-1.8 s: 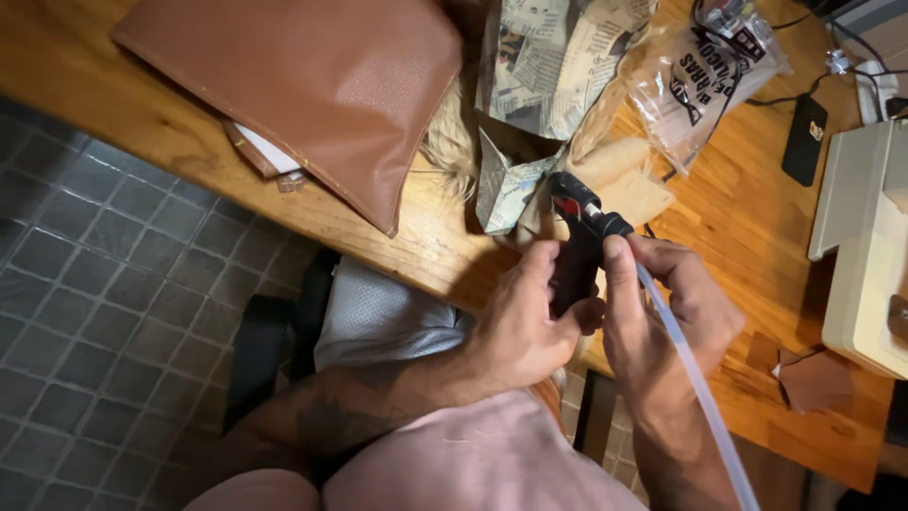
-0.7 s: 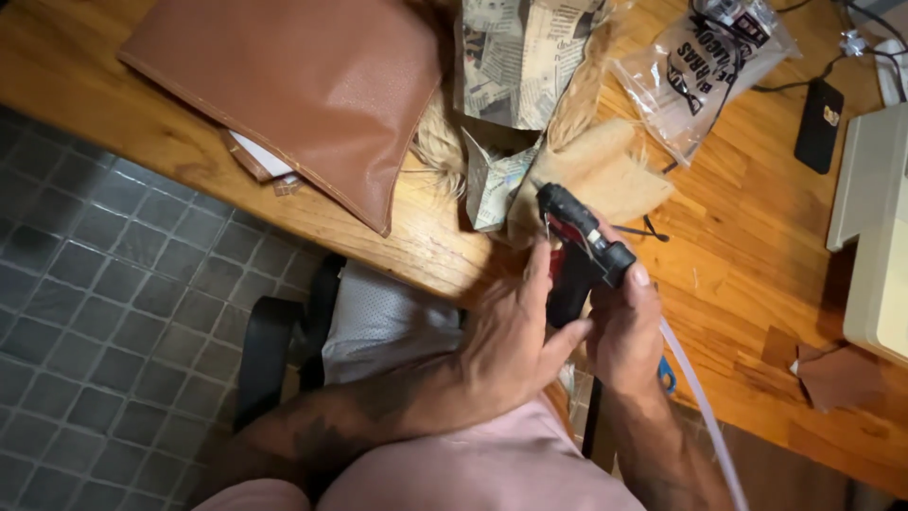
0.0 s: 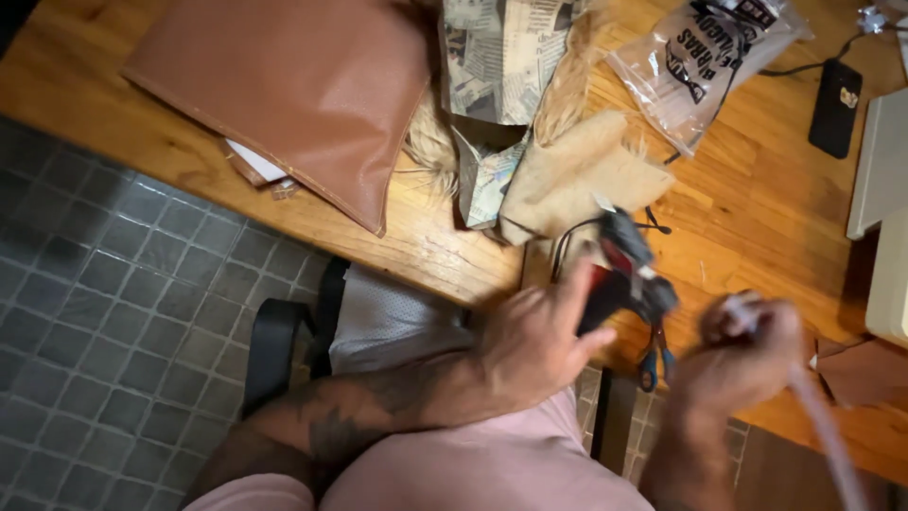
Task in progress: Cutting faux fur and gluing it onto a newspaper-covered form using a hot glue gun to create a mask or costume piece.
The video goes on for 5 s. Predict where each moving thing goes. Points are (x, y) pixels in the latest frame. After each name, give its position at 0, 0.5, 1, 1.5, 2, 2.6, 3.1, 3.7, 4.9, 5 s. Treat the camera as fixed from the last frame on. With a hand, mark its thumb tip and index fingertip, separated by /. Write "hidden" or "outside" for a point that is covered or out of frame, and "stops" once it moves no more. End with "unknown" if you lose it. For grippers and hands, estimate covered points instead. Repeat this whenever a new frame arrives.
black hot glue gun: (624, 265) (723, 270) (726, 280) (556, 264) (588, 252) (658, 238) (857, 109) (734, 269) (595, 462) (618, 482)
long translucent glue stick: (809, 405) (784, 286) (799, 280) (799, 280) (799, 280) (799, 280) (799, 280) (799, 280) (805, 259) (803, 261)
newspaper form with faux fur: (525, 111) (525, 111) (525, 111) (529, 119) (566, 109) (548, 101) (596, 75) (575, 151) (554, 194) (554, 194)
left hand: (619, 333)/(594, 252) (699, 331)/(685, 246) (604, 331)/(622, 245) (469, 173)/(494, 136) (532, 176)/(524, 152) (525, 175)/(512, 149) (672, 132)/(616, 147) (585, 245)/(564, 227) (609, 469)/(621, 446) outside/(618, 485)
right hand: (771, 307)/(731, 327) (758, 311)/(764, 337) (677, 290)/(652, 271) (546, 277)/(533, 256) (579, 260)/(594, 296) (663, 266)/(606, 221) outside/(889, 70) (725, 290)/(707, 267) (739, 257)/(793, 282) (735, 273)/(780, 289)

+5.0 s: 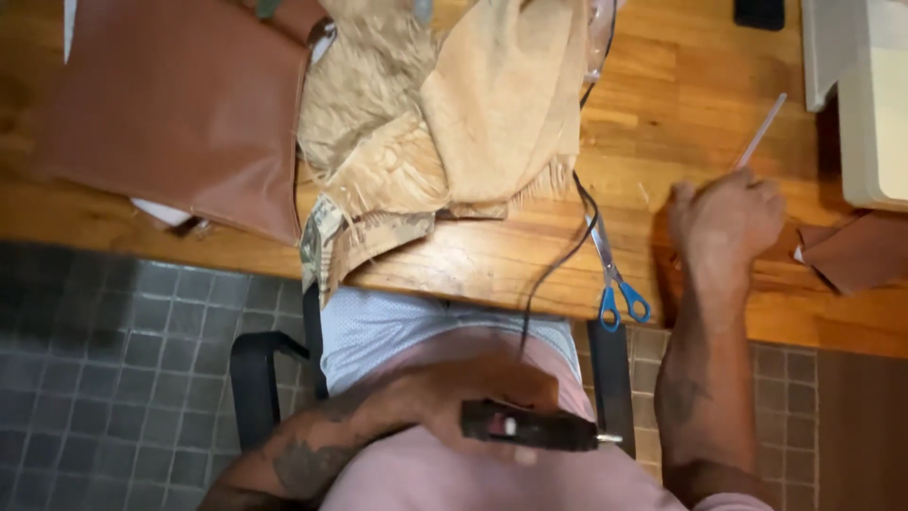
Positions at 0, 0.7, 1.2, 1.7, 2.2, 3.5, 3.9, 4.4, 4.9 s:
black hot glue gun: (529, 427) (526, 318) (549, 281) (555, 277) (555, 277) (514, 280) (484, 295) (483, 289) (484, 257)
long translucent glue stick: (749, 150) (629, 171) (727, 228) (617, 421) (524, 438) (431, 423) (442, 443) (446, 434) (477, 399)
left hand: (529, 461)/(538, 431) (537, 334)/(512, 353) (557, 311)/(544, 295) (568, 308)/(548, 293) (554, 307)/(544, 299) (524, 312)/(539, 292) (488, 341)/(492, 308) (489, 311)/(511, 310) (498, 292)/(504, 280)
right hand: (687, 185)/(738, 187) (656, 218)/(680, 252) (647, 280)/(651, 287) (570, 338)/(568, 334) (558, 356)/(558, 329) (489, 344)/(487, 352) (474, 377)/(472, 369) (482, 392)/(464, 351) (492, 322)/(487, 311)

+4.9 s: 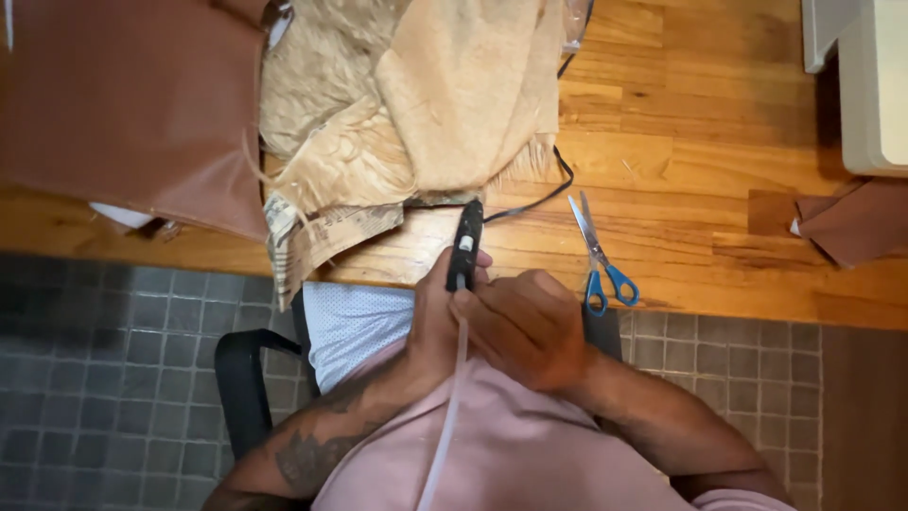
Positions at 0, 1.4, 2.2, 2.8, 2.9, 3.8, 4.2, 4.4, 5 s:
black hot glue gun: (465, 246) (451, 242) (446, 247) (433, 246) (429, 248) (415, 252) (425, 242) (433, 240) (446, 242)
long translucent glue stick: (453, 399) (446, 377) (446, 384) (436, 393) (435, 396) (435, 409) (445, 399) (448, 397) (453, 395)
left hand: (481, 282)/(488, 268) (480, 285)/(470, 279) (472, 287)/(466, 278) (475, 280)/(461, 278) (473, 282)/(459, 283) (456, 274)/(445, 289) (457, 268)/(451, 277) (470, 269)/(458, 277) (474, 277)/(470, 280)
right hand: (465, 318)/(461, 306) (461, 311)/(455, 296) (458, 318)/(455, 305) (442, 318)/(437, 306) (440, 320)/(435, 307) (434, 327)/(421, 314) (447, 319)/(433, 303) (452, 312)/(438, 299) (458, 290)/(444, 292)

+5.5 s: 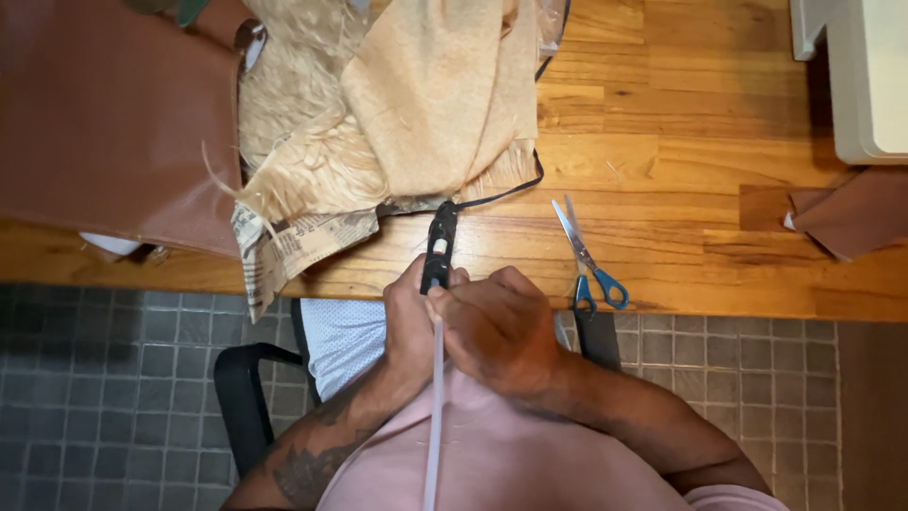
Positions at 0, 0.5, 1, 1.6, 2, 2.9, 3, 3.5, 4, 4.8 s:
black hot glue gun: (440, 247) (448, 254) (445, 254) (444, 254) (434, 253) (407, 266) (403, 266) (394, 271) (388, 268) (400, 271)
long translucent glue stick: (437, 402) (432, 403) (430, 401) (431, 406) (427, 401) (416, 417) (417, 420) (415, 429) stops
left hand: (456, 280)/(460, 288) (466, 292)/(466, 296) (444, 284)/(449, 293) (458, 288)/(465, 290) (454, 285)/(461, 290) (434, 287)/(436, 302) (434, 291)/(432, 299) (423, 292)/(425, 298) (425, 288)/(423, 296) (435, 284)/(422, 296)
right hand: (441, 291)/(433, 296) (444, 306)/(439, 301) (444, 323)/(440, 307) (442, 319)/(443, 314) (435, 322)/(433, 315) (415, 345)/(405, 328) (411, 337)/(403, 327) (409, 357)/(402, 344) (405, 347)/(391, 333) (405, 345)/(401, 341)

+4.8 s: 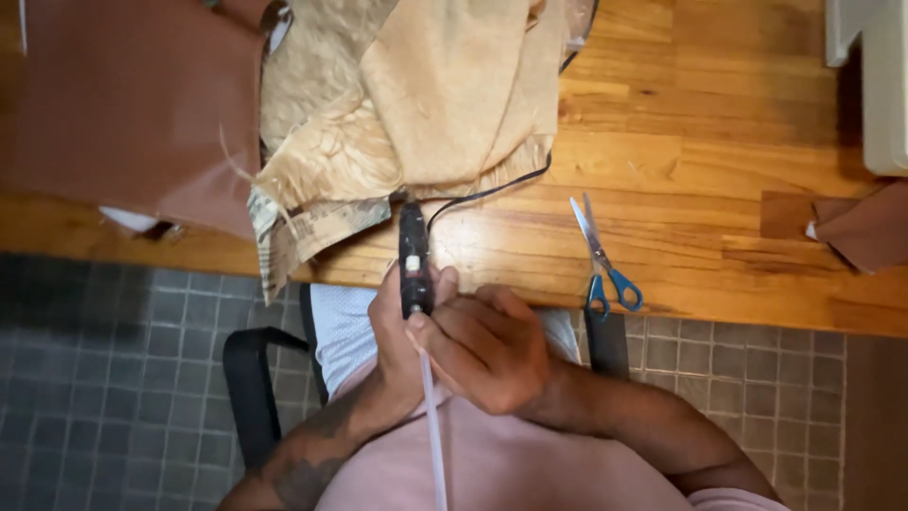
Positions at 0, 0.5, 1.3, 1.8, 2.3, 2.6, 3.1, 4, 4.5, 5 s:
black hot glue gun: (414, 260) (417, 253) (439, 251) (589, 272) (754, 173) (741, 169) stops
long translucent glue stick: (433, 417) (436, 409) (467, 404) outside outside (849, 265) stops
newspaper form with faux fur: (399, 139) (399, 139) (399, 139) (399, 139) (399, 139) (379, 163) (373, 155) (358, 77) (293, 55) (368, 66)
left hand: (448, 274)/(435, 286) (442, 273)/(432, 291) (456, 279)/(460, 281) (576, 317)/(570, 252) (455, 270)/(451, 239) (339, 244)/(284, 234) (279, 270)/(159, 262) (195, 177)/(137, 147) (183, 200)/(17, 161) (218, 192)/(139, 167)
right hand: (420, 333)/(416, 329) (429, 329)/(426, 313) (453, 318)/(439, 298) (576, 285)/(630, 264) (785, 167)/(796, 185) (825, 182)/(753, 220) (606, 39)/(592, 12) (500, 38)/(533, 30) (415, 341)/(409, 323) outside

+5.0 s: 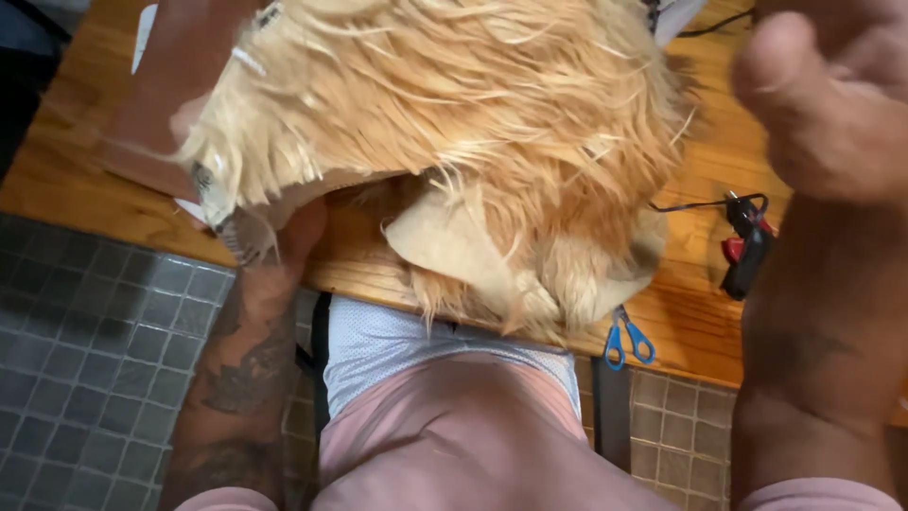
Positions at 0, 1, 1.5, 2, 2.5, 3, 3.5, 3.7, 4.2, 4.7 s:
newspaper form with faux fur: (454, 114) (665, 132) (696, 157) (595, 168) (580, 160) (567, 148) (572, 159) (562, 160) (569, 156) (550, 147)
left hand: (321, 196)/(269, 165) (561, 404)/(572, 371) (548, 398)/(542, 354) (429, 156)/(426, 166) (430, 169)/(418, 134) (607, 316)/(625, 186) (590, 296)/(612, 239) (579, 257)/(618, 231) (574, 264)/(602, 224) (607, 258)/(618, 179)
right hand: (731, 28)/(819, 96) (801, 60)/(781, 66) (761, 88)/(751, 91) (718, 95)/(702, 61) (685, 100)/(648, 91) (672, 106)/(640, 87) (681, 113)/(630, 96) (673, 128)/(637, 101) (671, 124)/(613, 120) (643, 123)/(602, 112)

